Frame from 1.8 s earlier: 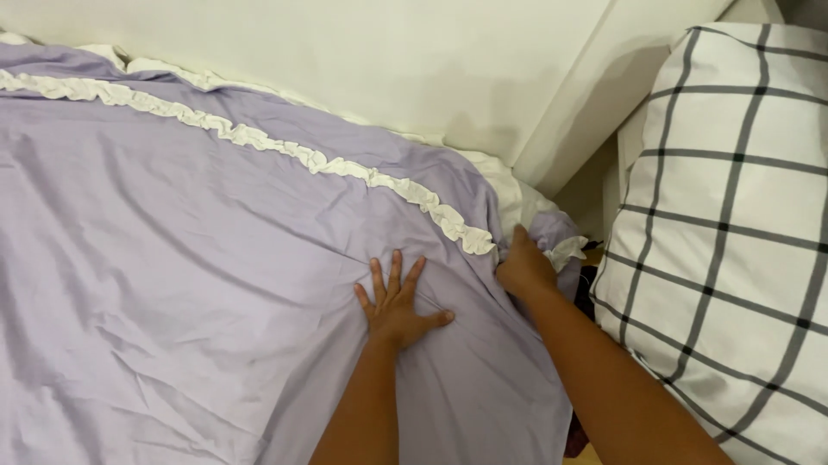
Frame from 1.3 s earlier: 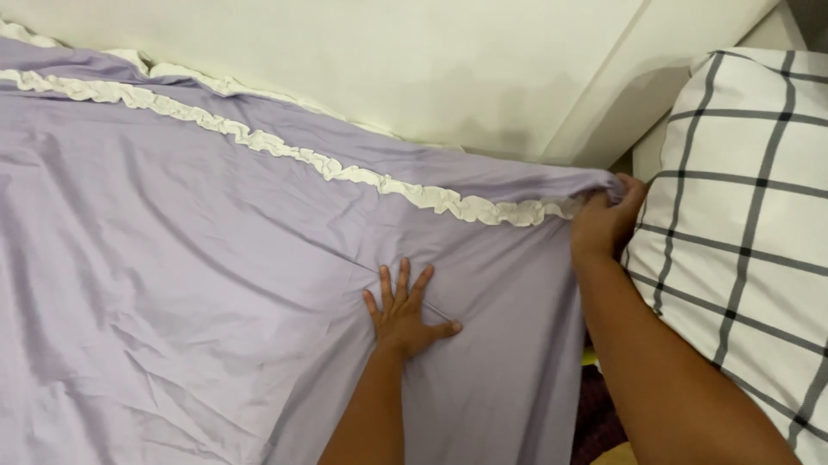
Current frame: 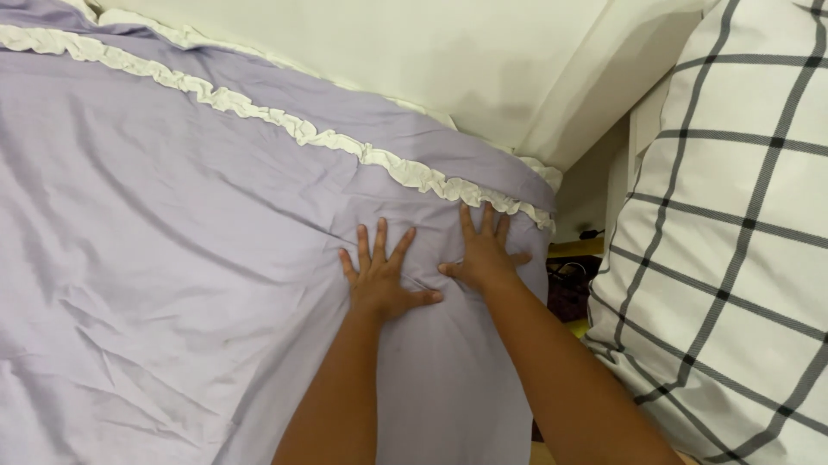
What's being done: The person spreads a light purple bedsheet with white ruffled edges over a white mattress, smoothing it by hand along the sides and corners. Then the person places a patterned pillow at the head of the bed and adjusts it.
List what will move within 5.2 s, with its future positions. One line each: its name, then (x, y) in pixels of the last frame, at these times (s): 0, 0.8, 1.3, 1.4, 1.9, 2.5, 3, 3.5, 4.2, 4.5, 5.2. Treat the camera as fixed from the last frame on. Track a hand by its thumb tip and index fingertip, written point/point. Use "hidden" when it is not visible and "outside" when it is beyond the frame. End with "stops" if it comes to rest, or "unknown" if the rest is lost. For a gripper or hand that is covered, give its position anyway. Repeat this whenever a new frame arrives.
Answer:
light purple bedsheet with white ruffles: (259, 258) (284, 241) (274, 246) (275, 248) (288, 237) (288, 229) (272, 217) (266, 205) (253, 195) (250, 196) (262, 238)
left hand: (442, 305)/(411, 231) (437, 253)/(403, 197) (437, 255)/(402, 193) (430, 240)/(401, 193) (408, 222)/(391, 187) (409, 222)/(392, 186) (406, 217)/(389, 181) stops
right hand: (440, 274)/(464, 204) (437, 279)/(469, 200) (441, 241)/(471, 194) (454, 220)/(472, 190) (476, 177)/(502, 149) (497, 141)/(501, 144) (475, 169)/(497, 130) (475, 137)/(486, 133) (472, 107)/(473, 107) (461, 150)/(479, 127) (424, 202)/(445, 169)

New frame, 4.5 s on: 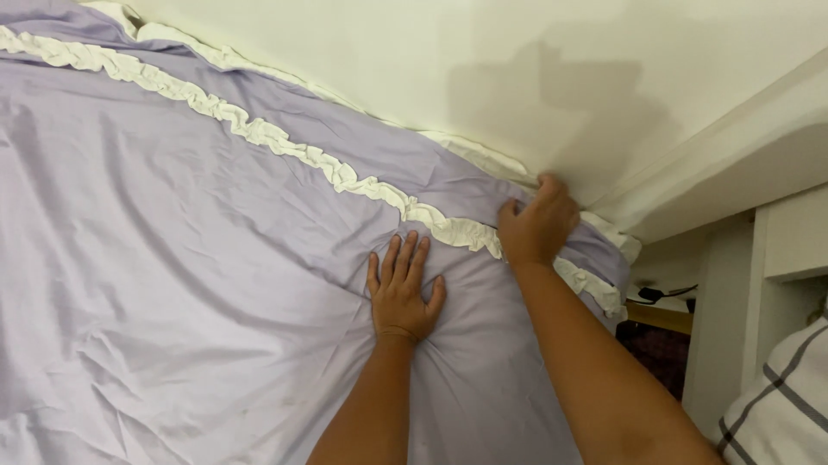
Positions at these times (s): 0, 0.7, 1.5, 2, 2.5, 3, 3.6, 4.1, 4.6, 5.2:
left hand: (438, 279)/(424, 238) (441, 278)/(426, 237) (449, 334)/(430, 279) (564, 452)/(502, 331) outside unknown
right hand: (512, 202)/(535, 179) (468, 261)/(493, 224) (499, 356)/(518, 287) outside/(627, 376) outside unknown

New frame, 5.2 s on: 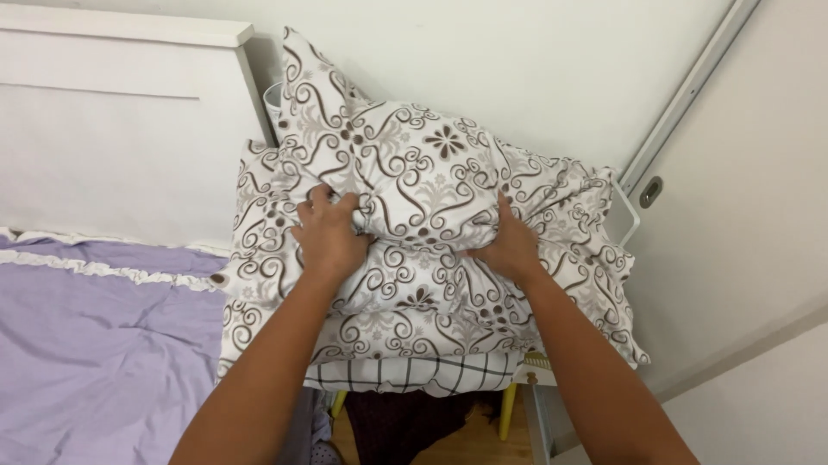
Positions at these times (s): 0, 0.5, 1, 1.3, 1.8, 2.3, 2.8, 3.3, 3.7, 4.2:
white pillow with brown swirl pattern: (433, 213) (436, 203) (385, 202) (347, 211) (310, 227) (275, 245) (254, 240) (260, 245) (279, 245) (193, 272)
left hand: (374, 243)/(360, 201) (355, 220)/(359, 200) (257, 199)/(255, 187) (183, 215)/(186, 202) (133, 234)/(128, 226) (89, 252)/(86, 248) (61, 252)/(56, 239) (69, 263)/(68, 244) (93, 273)/(81, 259) outside
right hand: (459, 256)/(508, 190) (480, 212)/(502, 214) (417, 202)/(445, 210) (345, 205)/(384, 218) (293, 219)/(314, 213) (315, 315)/(322, 190) (299, 305)/(318, 193) (310, 289)/(346, 200) (345, 244)/(342, 236) (197, 241)/(201, 237)

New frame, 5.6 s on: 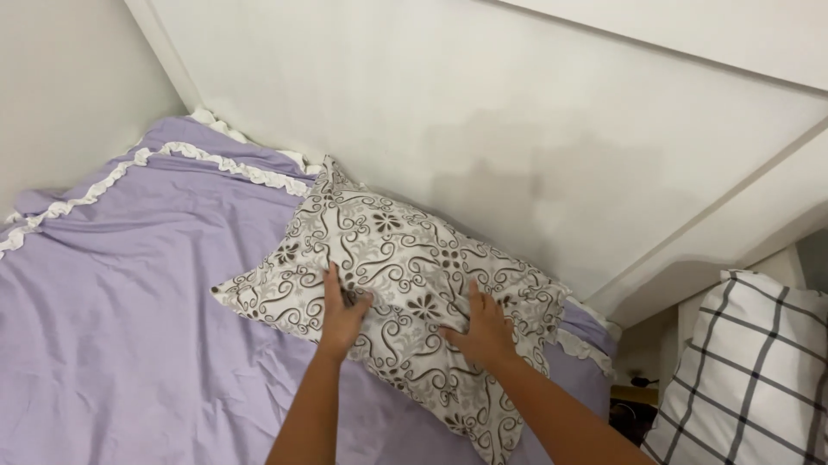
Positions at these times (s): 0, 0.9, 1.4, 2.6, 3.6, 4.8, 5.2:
white pillow with brown swirl pattern: (408, 297) (404, 313) (407, 326) (274, 250) (286, 185) stops
left hand: (370, 293)/(330, 262) (414, 358)/(346, 340) (426, 375)/(342, 366) (262, 273)/(202, 250) (291, 264)/(255, 238) (569, 270)/(533, 209) (783, 341)/(739, 247)
right hand: (440, 332)/(476, 280) (434, 325)/(454, 260) (457, 323)/(483, 256) (324, 235)/(337, 187) (320, 259)/(320, 222) (597, 291)/(619, 230) (783, 323)/(826, 266)

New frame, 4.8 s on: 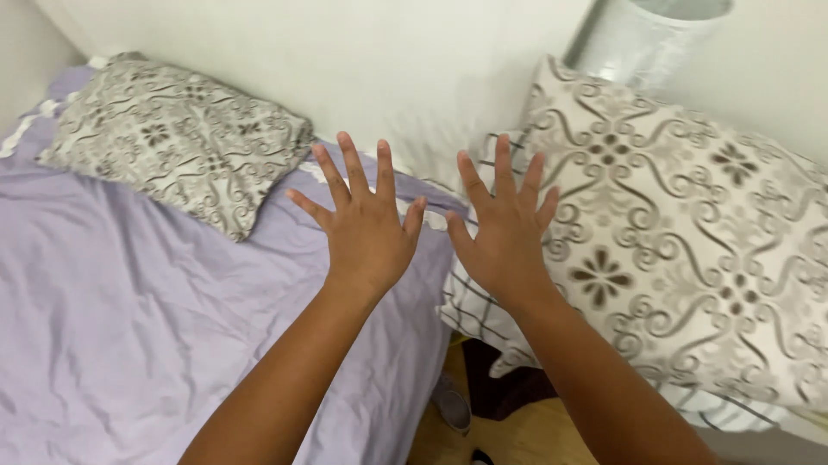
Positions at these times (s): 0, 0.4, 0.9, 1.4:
left hand: (420, 202)/(378, 145) (610, 244)/(572, 160) (659, 282)/(630, 166) (591, 253)/(574, 189)
right hand: (448, 220)/(460, 157) (618, 228)/(651, 169) (712, 270)/(790, 190) (679, 278)/(758, 203)

